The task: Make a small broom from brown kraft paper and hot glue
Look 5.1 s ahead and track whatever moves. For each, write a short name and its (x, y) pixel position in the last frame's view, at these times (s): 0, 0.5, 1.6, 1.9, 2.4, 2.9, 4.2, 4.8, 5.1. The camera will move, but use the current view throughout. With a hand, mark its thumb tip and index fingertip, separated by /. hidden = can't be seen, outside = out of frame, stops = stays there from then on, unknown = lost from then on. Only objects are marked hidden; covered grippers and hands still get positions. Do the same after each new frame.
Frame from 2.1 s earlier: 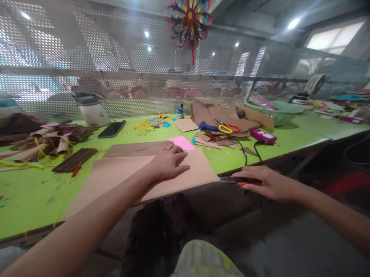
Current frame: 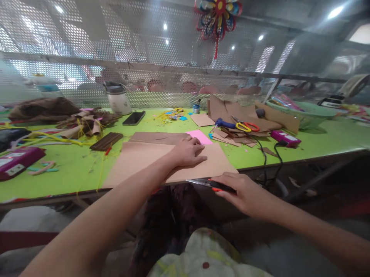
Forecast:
red and black utility knife: (213, 185) (179, 195) (190, 194) (170, 200) (135, 212) (118, 218) (206, 123) (196, 125) (196, 124)
tan kraft paper sheet: (169, 165) (173, 164) (185, 165) (186, 166) (187, 165) (188, 166) (183, 166) stops
left hand: (207, 159)/(205, 149) (207, 160)/(205, 151) (175, 163)/(183, 158) (175, 163)/(183, 157) (175, 164)/(182, 157) (175, 164)/(182, 158) (173, 162)/(180, 156) (171, 159)/(176, 153) (168, 159)/(173, 151)
right hand: (219, 191)/(209, 185) (199, 196)/(190, 188) (208, 193)/(198, 189) (201, 195)/(191, 190) (176, 205)/(168, 202) (153, 213)/(150, 210) (209, 130)/(208, 129) (198, 148)/(201, 144) (201, 144)/(211, 142)

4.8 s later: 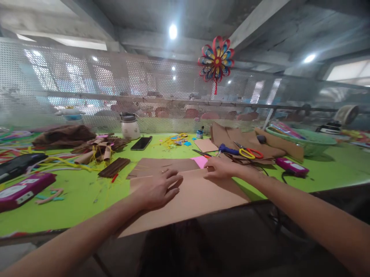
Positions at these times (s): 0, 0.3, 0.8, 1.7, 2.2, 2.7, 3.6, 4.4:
red and black utility knife: (205, 157) (219, 158) stops
tan kraft paper sheet: (188, 198) (190, 197) (187, 181) (186, 178) (185, 179) (186, 165) (180, 164) (184, 161)
left hand: (179, 189)/(184, 182) (176, 188)/(181, 179) (178, 168)/(180, 159) (164, 194)/(173, 181) (168, 189)/(176, 179) (173, 181)/(174, 187) (169, 168)/(162, 177) (171, 167)/(174, 170)
right hand: (206, 176)/(208, 171) (209, 172)/(218, 170) (204, 167)/(209, 174) (203, 178)/(197, 175) (216, 196)/(198, 188) (195, 179)/(197, 185) (194, 172)/(194, 172) (193, 158)/(191, 157)

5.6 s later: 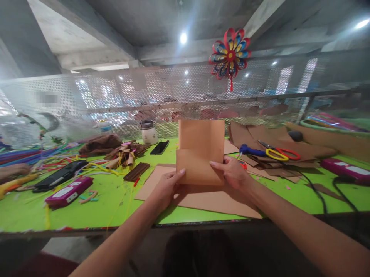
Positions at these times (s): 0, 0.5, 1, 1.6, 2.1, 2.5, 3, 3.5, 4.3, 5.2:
tan kraft paper sheet: (200, 154) (199, 159) (197, 156) (196, 157) (196, 160) (195, 161) (195, 162) (195, 163) (197, 167) (200, 180)
left hand: (186, 171)/(193, 173) (187, 171)/(184, 179) (185, 171)/(182, 179) (185, 172)/(177, 161) (181, 163)/(183, 163) (188, 164)/(188, 159) (188, 165)/(188, 159) (187, 166)/(188, 159) (192, 169)/(190, 167) (184, 183)/(179, 168)
right hand: (211, 165)/(208, 159) (211, 161)/(205, 157) (208, 165)/(205, 164) (207, 167)/(204, 164) (206, 170)/(203, 165) (206, 170)/(203, 166) (207, 171)/(203, 168) (207, 169)/(203, 166) (207, 169)/(207, 171) (212, 179)/(210, 165)

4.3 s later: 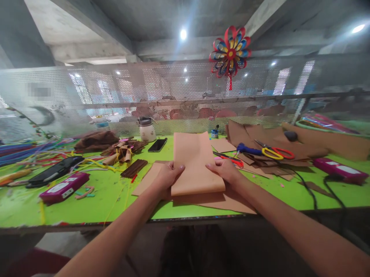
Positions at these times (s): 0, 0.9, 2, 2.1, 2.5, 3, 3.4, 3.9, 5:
tan kraft paper sheet: (195, 165) (197, 177) (198, 179) (198, 179) (195, 173) stops
left hand: (190, 166)/(187, 164) (182, 179)/(177, 165) (203, 216)/(209, 189) (198, 212)/(210, 192) (199, 213)/(210, 198) (205, 216)/(208, 190) (209, 221)/(208, 190) (209, 221)/(208, 190) (208, 226)/(209, 194)
right hand: (205, 166)/(205, 168) (209, 176)/(208, 163) (211, 176)/(213, 176) (212, 176)/(212, 176) (208, 189)/(199, 187) (213, 211)/(205, 199) (213, 206)/(204, 196) (213, 208)/(204, 198) (214, 232)/(204, 207)

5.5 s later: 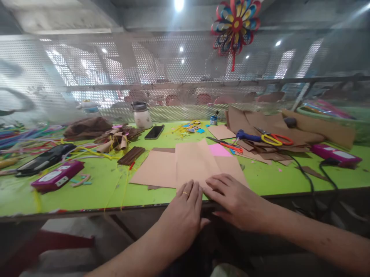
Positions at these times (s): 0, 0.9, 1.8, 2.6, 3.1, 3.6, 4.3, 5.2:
red and black utility knife: (228, 145) (228, 145) (228, 145) (224, 145) (225, 135) (239, 168) (251, 186) (255, 192)
left hand: (209, 219)/(203, 190) (208, 219)/(202, 194) (189, 214)/(187, 199) (208, 170)/(202, 168) (213, 167)/(205, 164) (208, 159)/(203, 160) (213, 161)/(212, 161) (212, 162)/(213, 162)
right hand: (216, 211)/(202, 190) (233, 209)/(219, 189) (237, 205)/(221, 188) (226, 144)/(228, 147) (227, 140)/(226, 139) (241, 173)/(233, 170) (254, 192)/(239, 183) (262, 199)/(246, 189)

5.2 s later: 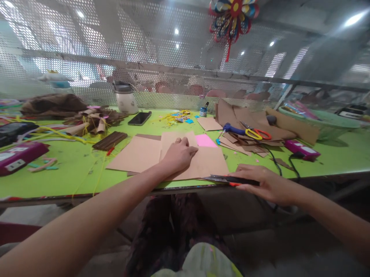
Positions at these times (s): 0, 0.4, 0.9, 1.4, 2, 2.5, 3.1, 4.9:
red and black utility knife: (232, 180) (231, 176) (236, 182) (232, 182) (225, 184) (211, 188) (182, 217) (218, 159)
tan kraft paper sheet: (182, 158) (183, 158) (186, 163) (186, 164) (187, 163) (186, 162) (184, 162) (182, 167)
left hand: (196, 151)/(197, 152) (196, 151)/(196, 152) (198, 163)/(199, 159) (197, 166)/(199, 163) (197, 165)/(199, 163) (196, 166)/(199, 164) (197, 166)/(199, 164) (185, 150)/(184, 141)
right hand: (237, 186)/(224, 177) (236, 182)/(223, 173) (243, 187)/(229, 179) (236, 186)/(223, 180) (227, 190)/(216, 185) (218, 195)/(209, 192) (206, 219)/(194, 213) unknown

